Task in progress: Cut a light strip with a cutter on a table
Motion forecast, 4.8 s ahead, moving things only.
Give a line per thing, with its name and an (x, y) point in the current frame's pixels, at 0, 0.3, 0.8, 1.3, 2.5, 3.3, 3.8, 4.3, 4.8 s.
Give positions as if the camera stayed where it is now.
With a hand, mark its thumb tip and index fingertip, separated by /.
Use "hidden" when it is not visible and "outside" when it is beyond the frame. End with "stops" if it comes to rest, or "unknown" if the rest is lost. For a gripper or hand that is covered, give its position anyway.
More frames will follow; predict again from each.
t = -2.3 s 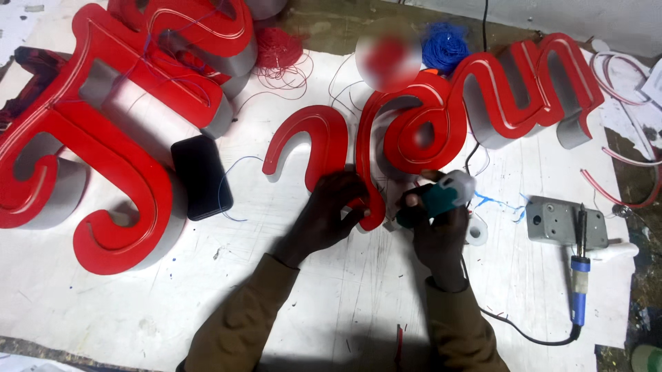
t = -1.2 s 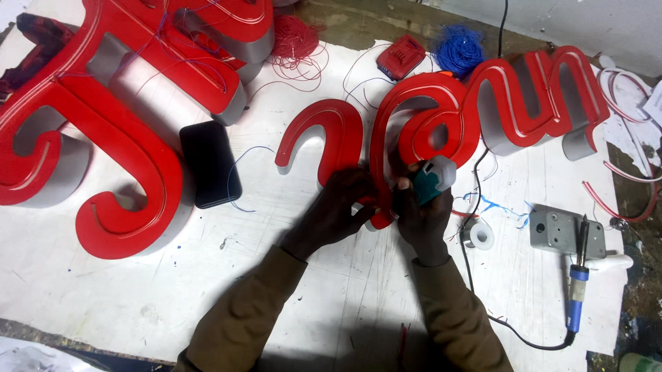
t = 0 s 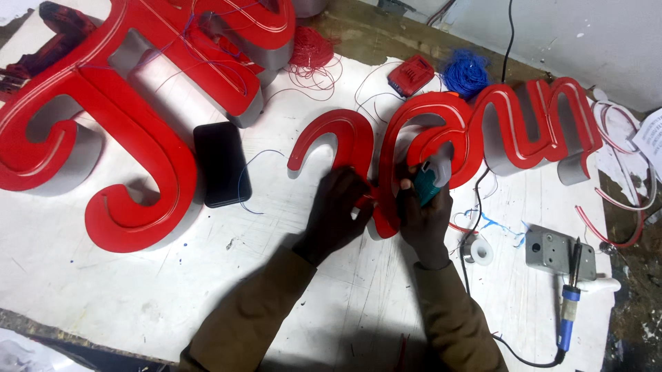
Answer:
teal utility cutter: (425, 183) (416, 177) (424, 181) (431, 184) (418, 173) (410, 171) (415, 169) (411, 170) (415, 167)
right hand: (408, 181)/(413, 175) (397, 175)/(407, 168) (403, 180)/(412, 177) (414, 180)/(421, 185) (403, 172)/(408, 163) (396, 173)/(399, 164) (399, 167)/(403, 161) stops

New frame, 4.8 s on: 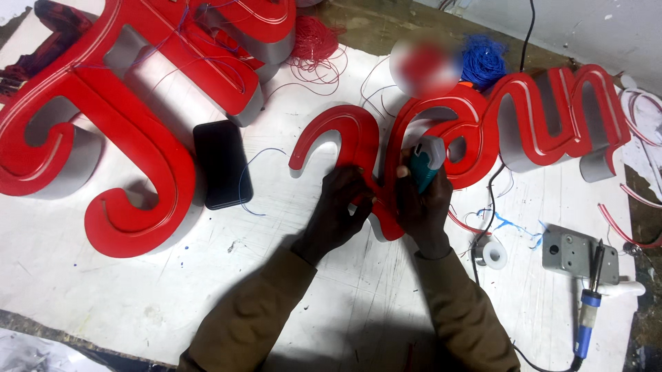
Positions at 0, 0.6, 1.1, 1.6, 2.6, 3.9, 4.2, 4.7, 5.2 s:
teal utility cutter: (421, 169) (419, 177) (506, 210) (460, 257) (461, 240) (493, 325) stops
thin red and white light strip: (375, 197) (378, 197) (390, 213) (450, 214) (451, 211) (454, 210) (453, 213) (430, 194) (423, 194)
left hand: (375, 198)/(371, 197) (375, 198)/(372, 198) (390, 214)/(377, 196) (393, 223)/(384, 201) (401, 217)/(392, 211) (398, 216)/(393, 209) (396, 221)/(393, 211) stops
right hand: (405, 168)/(406, 162) (403, 169)/(406, 157) (441, 173)/(450, 161) (398, 227)/(405, 221) (404, 224)/(406, 223) (464, 224)/(475, 209) (467, 224)/(469, 211) (408, 207)/(411, 191) (444, 193)/(445, 201)

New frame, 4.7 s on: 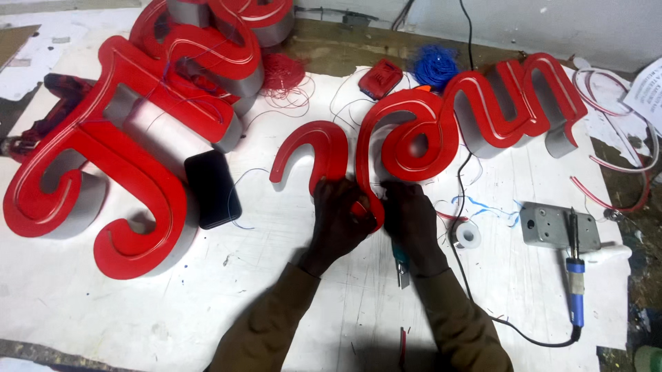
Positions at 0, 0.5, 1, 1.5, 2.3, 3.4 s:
thin red and white light strip: (398, 186) (392, 187) (401, 202) (381, 204) (385, 209) (394, 228)
left hand: (370, 214)/(365, 206) (370, 215)/(364, 207) (372, 216)/(363, 204) (368, 215)/(367, 214) (372, 212)/(373, 213) (372, 215)/(380, 217)
right hand: (382, 201)/(383, 188) (412, 184)/(414, 191) (474, 152)/(477, 157) (397, 208)/(384, 199) (386, 214)/(389, 204) (415, 204)/(429, 193)

